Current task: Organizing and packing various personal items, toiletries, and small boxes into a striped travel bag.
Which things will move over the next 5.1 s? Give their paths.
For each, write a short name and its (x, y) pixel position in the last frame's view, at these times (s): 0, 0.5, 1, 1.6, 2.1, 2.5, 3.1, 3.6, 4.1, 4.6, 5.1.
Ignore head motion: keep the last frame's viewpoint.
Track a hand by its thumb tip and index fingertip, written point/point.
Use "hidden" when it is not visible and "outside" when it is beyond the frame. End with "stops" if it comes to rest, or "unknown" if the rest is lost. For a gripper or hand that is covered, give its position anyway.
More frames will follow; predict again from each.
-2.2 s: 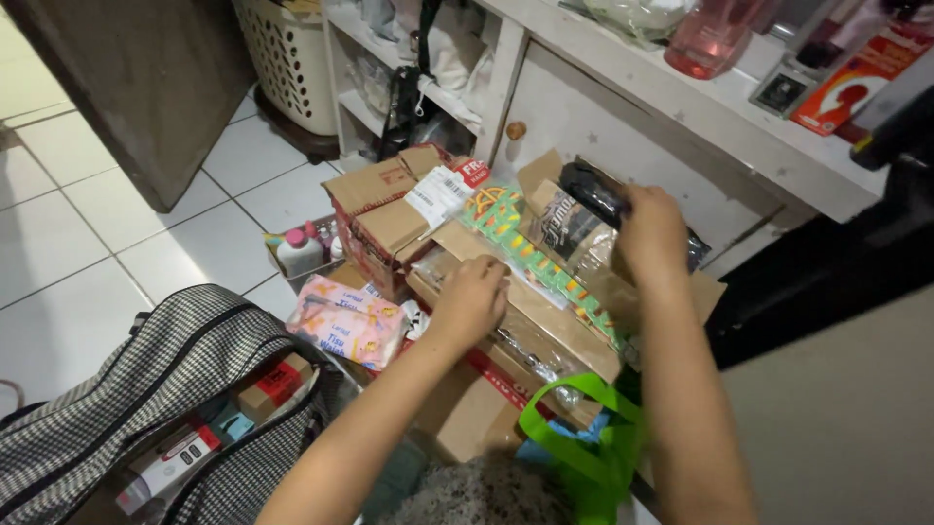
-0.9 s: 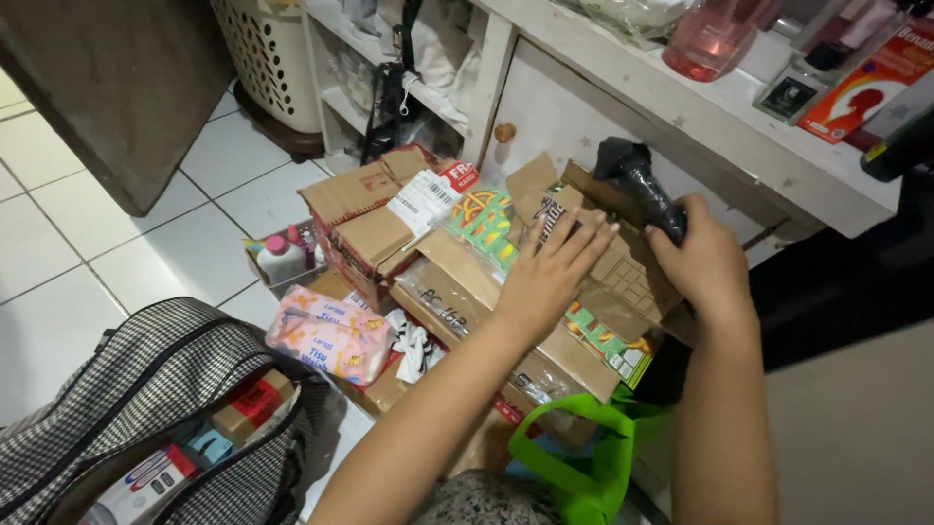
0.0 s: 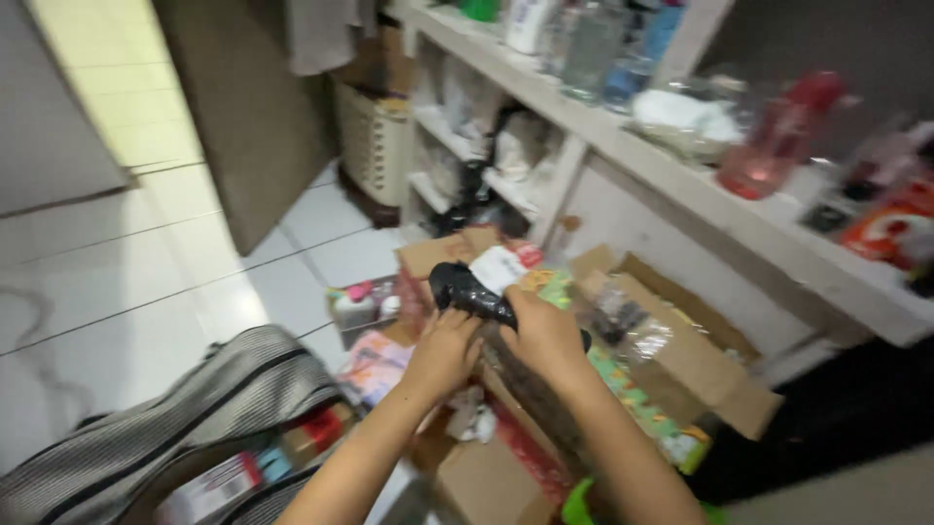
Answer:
black plastic-wrapped handheld item: (489, 302) (262, 389) (223, 437) (204, 504) (232, 468) (238, 459) (253, 441) hidden hidden hidden hidden
translucent red bottle: (781, 139) (781, 139) (781, 139) (781, 139) (781, 139) (781, 139) (781, 139) (781, 139) (781, 139) (845, 135) (840, 112)
black-and-white checked travel bag: (197, 437) (197, 437) (259, 440) (264, 439) (258, 444) (228, 449) (216, 453) (204, 454) (193, 487) stops
left hand: (479, 343)/(481, 318) (247, 436)/(245, 432) (200, 490)/(202, 484) outside outside/(160, 524) (156, 497)/(149, 490) (151, 499)/(143, 491) (214, 455)/(200, 431) (377, 303)/(373, 293) (756, 192)/(755, 158) (776, 154)/(787, 104)
right hand: (505, 326)/(511, 297) (295, 394)/(284, 366) (242, 456)/(233, 428) (213, 497)/(211, 488) (209, 524)/(213, 511) (215, 514)/(219, 498) (233, 494)/(235, 485) (232, 472)/(225, 459) (377, 311)/(379, 294) (813, 125)/(890, 74) (784, 115)/(879, 60)

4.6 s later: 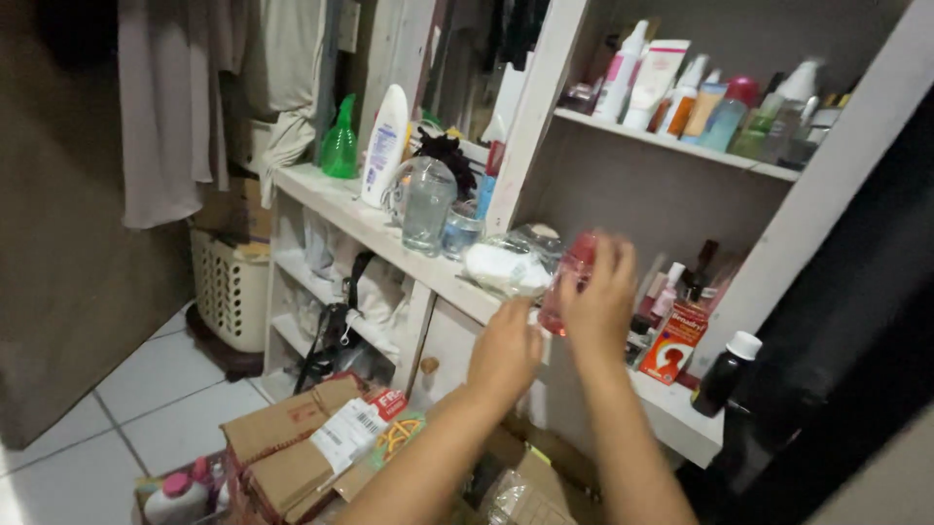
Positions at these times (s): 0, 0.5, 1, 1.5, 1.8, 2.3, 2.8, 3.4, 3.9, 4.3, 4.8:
translucent red bottle: (574, 281) (569, 264) (442, 314) outside outside outside outside outside outside hidden hidden
left hand: (534, 327)/(529, 298) (541, 295)/(541, 257) (429, 358)/(405, 290) outside outside outside outside outside outside (319, 472)/(323, 440) (518, 408)/(525, 368)
right hand: (559, 272)/(592, 237) (543, 264)/(587, 226) (412, 321)/(449, 277) outside outside outside outside outside outside (316, 485)/(323, 453) (591, 328)/(604, 305)

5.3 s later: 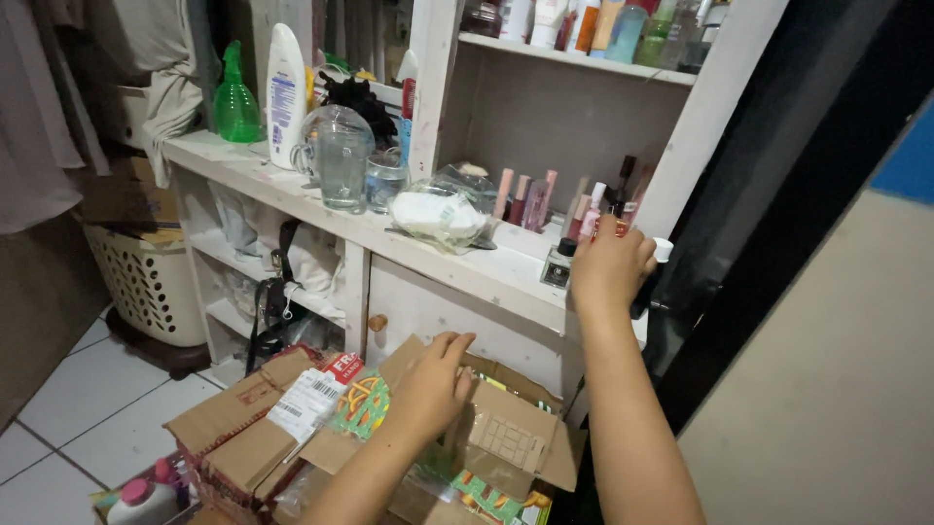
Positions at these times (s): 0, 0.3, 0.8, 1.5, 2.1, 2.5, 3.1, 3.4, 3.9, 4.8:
red-orange Benadryl box: (619, 233) (611, 227) (458, 315) (438, 348) (388, 368) (419, 380) (418, 393) (393, 389) (51, 519) outside
small square glass perfume bottle: (558, 267) (558, 267) (558, 267) (514, 270) (427, 349) (458, 366) (452, 381) hidden hidden hidden
dark bottle with white cap: (651, 274) (651, 274) (651, 274) (651, 274) (651, 274) (651, 274) (634, 264) (530, 265) (83, 451) outside
left hand: (466, 372)/(470, 335) (468, 375)/(470, 339) (469, 349)/(441, 314) (456, 350)/(432, 333) (395, 359)/(397, 326) (413, 370)/(425, 335) (421, 381)/(409, 336) (401, 376)/(379, 329) (85, 503)/(44, 435) outside
right hand: (588, 239)/(605, 219) (598, 237)/(622, 215) (451, 320)/(467, 286) (510, 281)/(534, 244) (434, 360)/(439, 326) (469, 342)/(476, 313) (618, 274)/(647, 232) (526, 279)/(539, 229) (117, 457)/(105, 400) outside

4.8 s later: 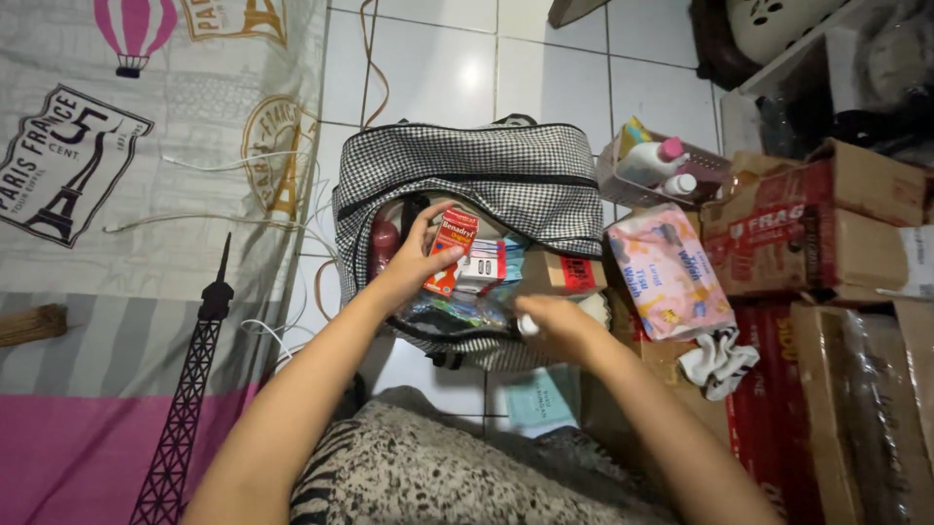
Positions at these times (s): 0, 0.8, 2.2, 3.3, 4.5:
red-orange Benadryl box: (450, 251) (370, 229) (486, 288) (508, 294) (545, 285)
small square glass perfume bottle: hidden (408, 220) (520, 288) hidden hidden
dark bottle with white cap: (528, 321) (492, 288) hidden (518, 277) (518, 277)
left hand: (461, 252)/(452, 204) (389, 228)/(386, 176) (498, 274)/(509, 251) (494, 315)/(502, 271) (517, 308)/(521, 255)
right hand: (527, 332)/(517, 305) (505, 299)/(505, 269) (516, 293)/(517, 258) (526, 328)/(522, 290) (532, 314)/(531, 272)

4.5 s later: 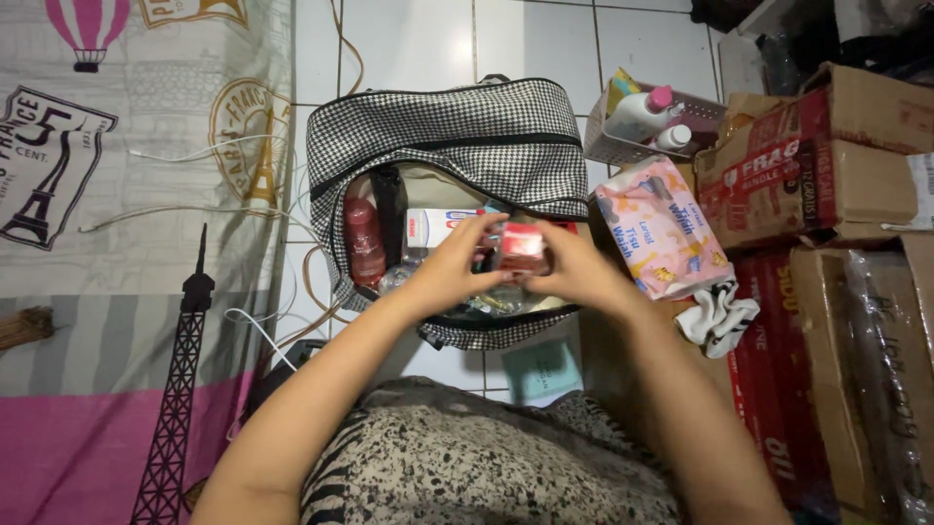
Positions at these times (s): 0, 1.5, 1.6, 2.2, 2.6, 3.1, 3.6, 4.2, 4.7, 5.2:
red-orange Benadryl box: (522, 251) (550, 282) (550, 282) (550, 282) (550, 282) (550, 282) (550, 282) hidden hidden hidden
black-and-white checked travel bag: (450, 216) (440, 210) (434, 207) (438, 210) (437, 210) (437, 216) (428, 213) (434, 206) stops
left hand: (504, 279)/(504, 225) (519, 256)/(516, 240) (533, 249)/(537, 231) (545, 261)/(554, 245) (538, 261)/(545, 250) (542, 259)/(547, 247) (546, 251)/(554, 244) (573, 298)/(562, 263) (548, 244)/(557, 228) (559, 237)/(554, 231)
right hand: (521, 284)/(517, 241) (583, 244)/(578, 234) (572, 240)/(557, 232) (565, 241)/(557, 231) (574, 242)/(571, 248) (573, 236)/(572, 246) (575, 240)/(573, 247) (572, 239)/(570, 247) (576, 229)/(573, 237) (580, 229)/(574, 231)

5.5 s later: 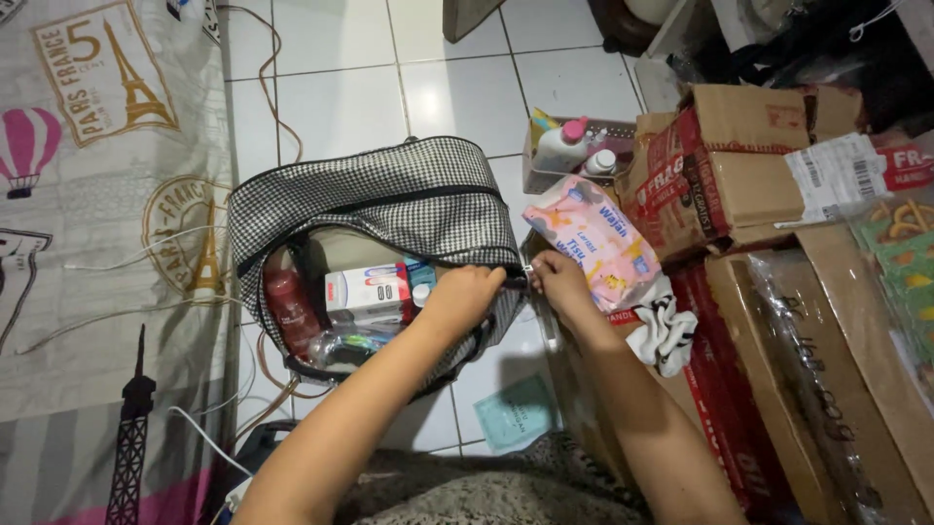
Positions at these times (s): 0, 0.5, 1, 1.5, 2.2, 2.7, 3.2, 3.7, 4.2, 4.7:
black-and-white checked travel bag: (374, 265) (368, 272) (370, 271) (371, 271) (372, 278) (367, 275) (367, 276) (374, 277) stops
left hand: (497, 294)/(491, 284) (504, 295)/(492, 276) (514, 285)/(498, 274) (500, 281)/(494, 267) (505, 280)/(501, 267) (501, 281)/(492, 275) (504, 284)/(495, 274) (498, 275)/(498, 270) (496, 276)/(495, 270) (458, 296)/(458, 292)
right hand: (533, 261)/(531, 271) (512, 275)/(511, 281) (541, 258)/(535, 250) (548, 275)/(549, 244) (513, 284)/(509, 271) (510, 290)/(507, 279) (507, 290)/(505, 279) (512, 291)/(509, 276) (512, 292)/(512, 278) (517, 297)/(516, 278)

